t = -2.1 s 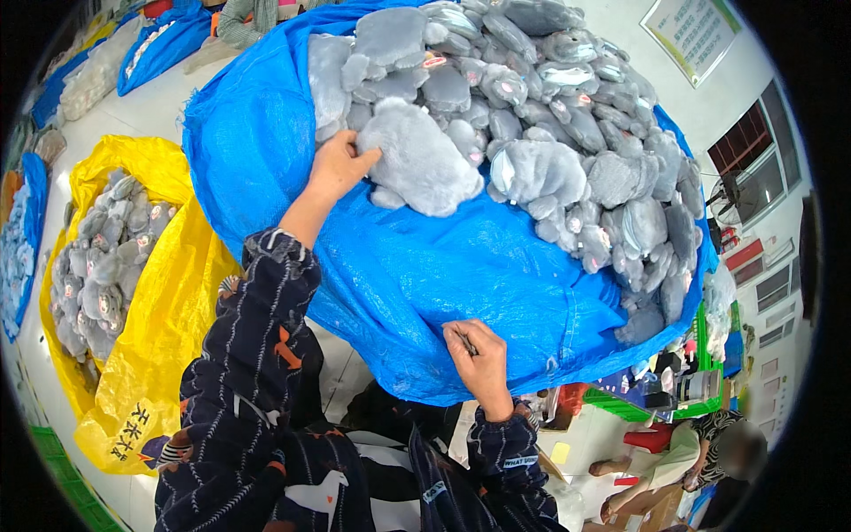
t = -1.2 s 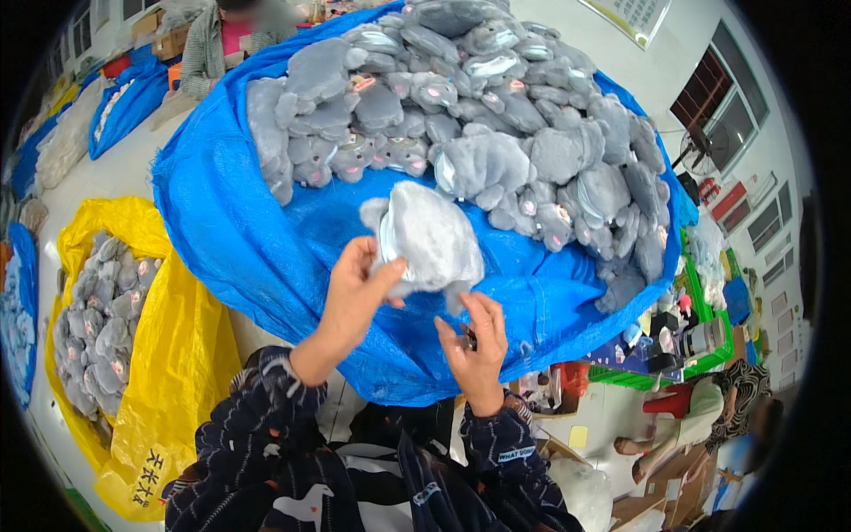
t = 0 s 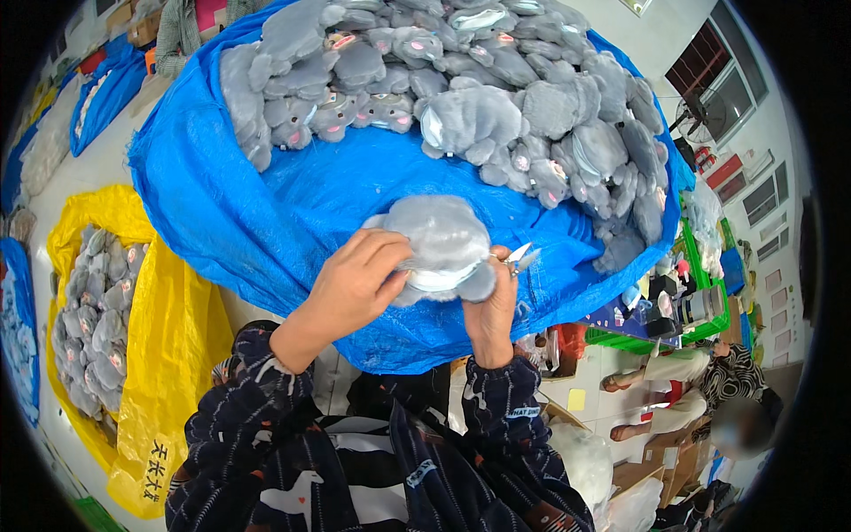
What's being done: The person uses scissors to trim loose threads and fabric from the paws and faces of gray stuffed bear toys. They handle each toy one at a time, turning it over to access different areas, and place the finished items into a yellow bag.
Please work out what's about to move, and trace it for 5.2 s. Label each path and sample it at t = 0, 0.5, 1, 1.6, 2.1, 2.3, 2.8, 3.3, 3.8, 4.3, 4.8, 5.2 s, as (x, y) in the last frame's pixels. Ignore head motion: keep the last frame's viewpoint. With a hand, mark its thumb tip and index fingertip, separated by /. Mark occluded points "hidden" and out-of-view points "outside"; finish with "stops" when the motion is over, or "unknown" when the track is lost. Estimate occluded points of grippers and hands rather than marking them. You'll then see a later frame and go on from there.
gray plush bear toy: (436, 247) (420, 242) (454, 262) (459, 250) (440, 257) (437, 258) (451, 260) (452, 258) (440, 260) (423, 267) (427, 273) (404, 287)
small thread scissors: (516, 261) (465, 303) (529, 285) (438, 322) (482, 316) (488, 314) (488, 329) (488, 327) (523, 296) (514, 274) (517, 285) (481, 265)
left hand: (400, 271)/(408, 253) (416, 293)/(428, 265) (406, 276)/(439, 247) (419, 272)/(440, 239) (412, 287)/(439, 263) (414, 286)/(440, 260) (434, 289)/(450, 260) (438, 291)/(453, 253) (426, 288)/(447, 265) (402, 302)/(423, 277) (392, 262)/(400, 228) (380, 247)/(379, 226)
right hand: (488, 258)/(490, 252) (450, 291)/(453, 272) (486, 281)/(498, 266) (449, 299)/(445, 273) (464, 298)/(477, 290) (469, 295)/(482, 286) (470, 298)/(482, 303) (466, 297)/(482, 296) (510, 272)/(515, 275) (492, 259)/(498, 261) (483, 282)/(493, 247) (454, 262)/(453, 253)

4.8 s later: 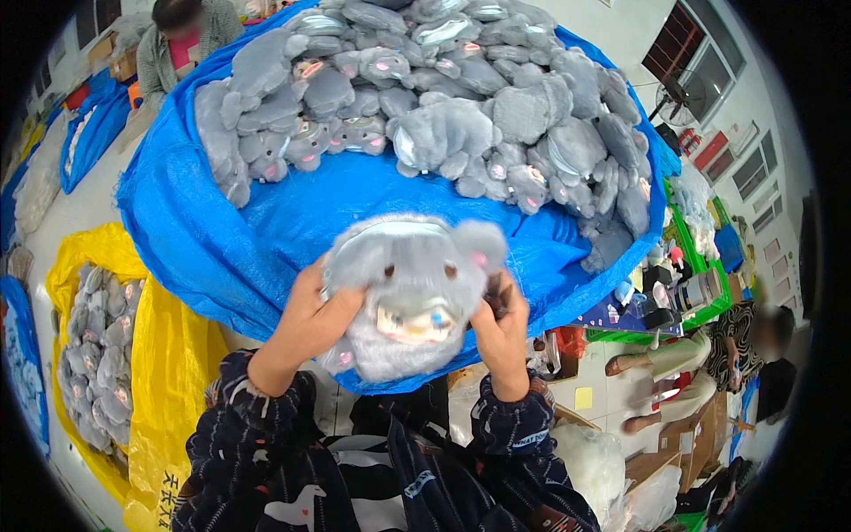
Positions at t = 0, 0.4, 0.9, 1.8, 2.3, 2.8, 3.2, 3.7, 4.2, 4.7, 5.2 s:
gray plush bear toy: (404, 295) (388, 308) (389, 329) (401, 304) (401, 294) (392, 297) (386, 288) (383, 285) (382, 298) (370, 277) (367, 278)
small thread scissors: (496, 298) (463, 280) (461, 271) (474, 311) (471, 300) (457, 296) (447, 293) (460, 281) (464, 291) (466, 308) (453, 312)
left hand: (367, 288)/(374, 254) (360, 272)/(358, 251) (343, 255)/(365, 255) (371, 328)/(357, 298) (356, 318)/(353, 290) (355, 317)/(354, 293) (337, 305)/(338, 289) (341, 322)/(337, 308) (321, 314)/(318, 288) (426, 317)/(425, 293) (422, 317)/(428, 297)
right hand: (461, 299)/(469, 263) (435, 280)/(435, 270) (436, 272)/(431, 277) (449, 300)/(455, 297) (453, 301)/(464, 273) (395, 294)/(402, 268) (441, 301)/(450, 282) (439, 283)/(438, 290) (437, 293)/(437, 288) (454, 311)/(469, 289) (448, 319)/(462, 296)

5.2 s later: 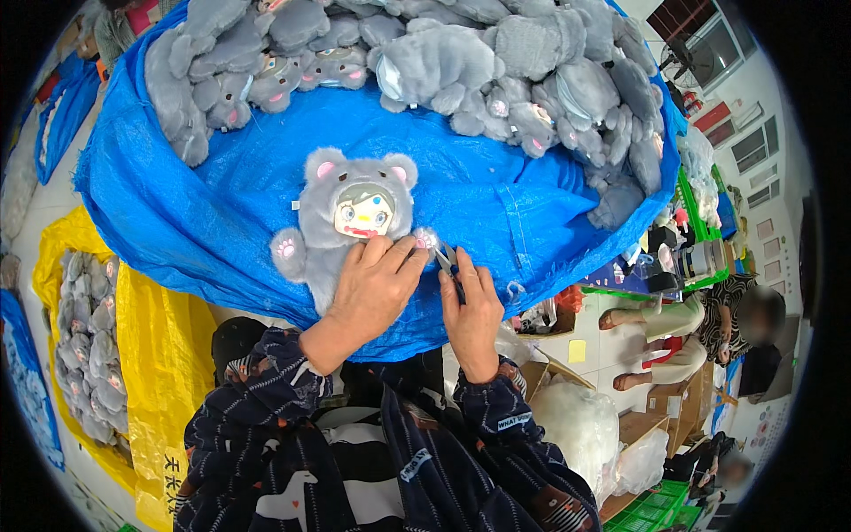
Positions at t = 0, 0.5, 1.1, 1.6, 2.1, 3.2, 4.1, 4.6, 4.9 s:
small thread scissors: (449, 267) (446, 268) (446, 269) (445, 261) (444, 245) (455, 247) (525, 219) (445, 231) (505, 241)
right hand: (444, 276)/(460, 250) (442, 276)/(459, 249) (442, 277)/(459, 251) (439, 267)/(456, 241) (444, 258)/(451, 232) (441, 248)/(450, 229) (527, 209)/(518, 193) (427, 223)/(437, 225) (481, 243)/(478, 261)

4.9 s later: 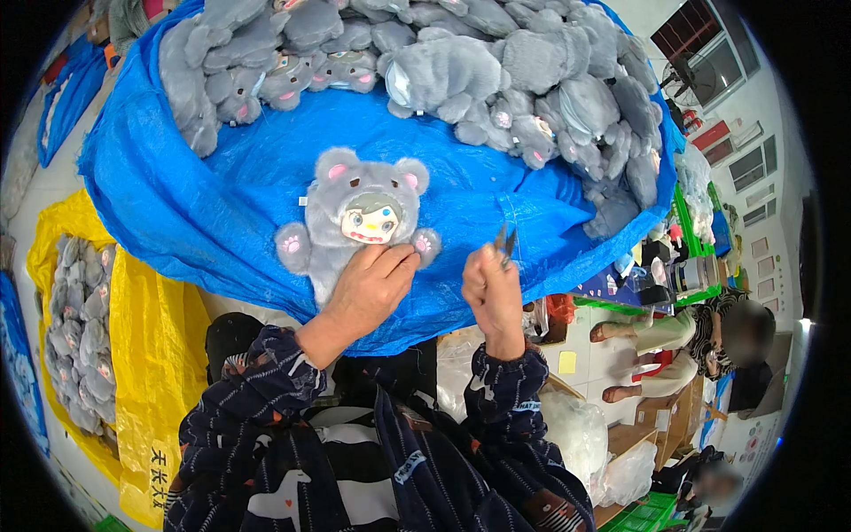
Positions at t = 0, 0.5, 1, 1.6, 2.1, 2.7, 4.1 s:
gray plush bear toy: (356, 233) (359, 229) (363, 236) (370, 235) (377, 256) (369, 256) (359, 253)
small thread scissors: (504, 247) (470, 247) (466, 317) (441, 311) (430, 325) (423, 302) (436, 316)
left hand: (407, 277)/(415, 259) (411, 270)/(421, 246) (355, 308)/(358, 285) (355, 317)/(362, 328) (335, 303)/(352, 310) (324, 286)/(337, 315) (305, 295)/(301, 267)
right hand: (480, 249)/(477, 266) (447, 247)/(442, 260) (445, 313)/(452, 303) (416, 315)/(415, 325) (411, 333)/(406, 332) (401, 308)/(405, 314) (413, 324)/(408, 295)

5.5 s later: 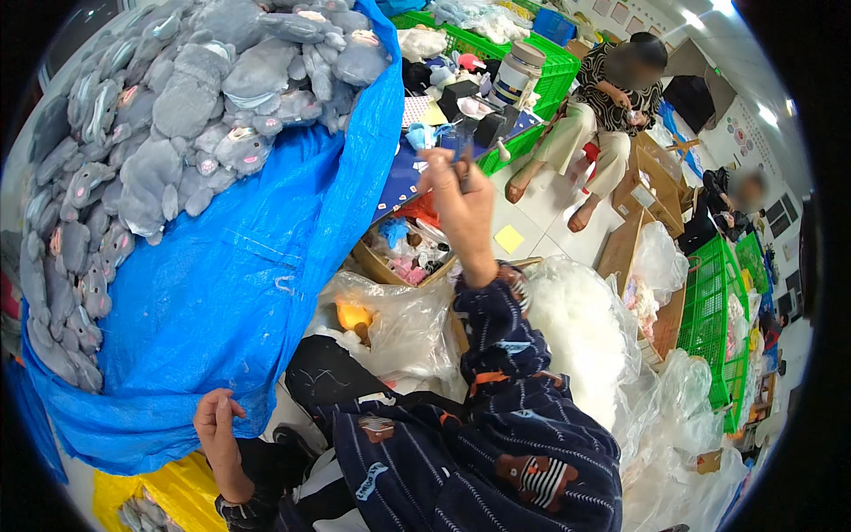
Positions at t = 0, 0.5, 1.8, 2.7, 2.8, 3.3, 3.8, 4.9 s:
gray plush bear toy: (64, 356) (64, 356) (45, 360) (235, 347) (237, 347) (247, 345) (224, 351) (235, 386)
small thread scissors: (463, 157) (292, 268) (239, 300) (306, 293) (286, 297) (306, 292) (221, 370) (215, 360)
left hand: (222, 398)/(229, 395) (206, 411)/(211, 406) (73, 374)/(55, 370) (251, 392)/(244, 374) (251, 392)/(247, 375) (230, 388)/(230, 379) (221, 380)/(222, 374) (226, 379)/(231, 380)
right hand: (432, 161)/(421, 159) (266, 263)/(255, 247) (226, 306)/(225, 301) (280, 314)/(286, 296) (270, 320)/(274, 304) (286, 312)/(288, 301) (236, 378)/(210, 353) (232, 367)/(201, 348)

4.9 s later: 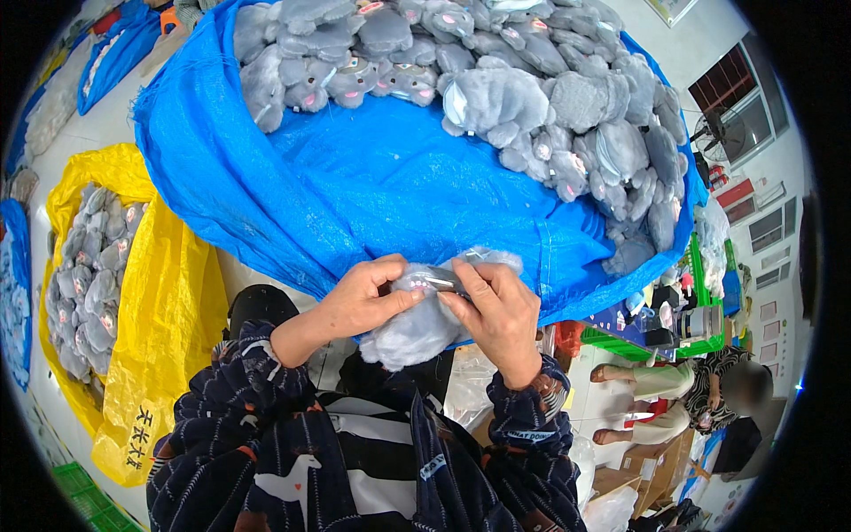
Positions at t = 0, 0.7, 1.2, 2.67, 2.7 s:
gray plush bear toy: (428, 311) (422, 319) (423, 320) (426, 264) (426, 264)
small thread scissors: (445, 281) (439, 285) (441, 285) (495, 334) (497, 331)
left hand: (421, 296)/(414, 296) (422, 304)/(421, 297) (423, 299)/(413, 299) (376, 263)/(375, 235) (382, 264)/(384, 234)
right hand: (445, 298)/(456, 264) (450, 303)/(449, 268) (441, 302)/(446, 268) (471, 325)/(474, 322) (476, 322)/(478, 320)

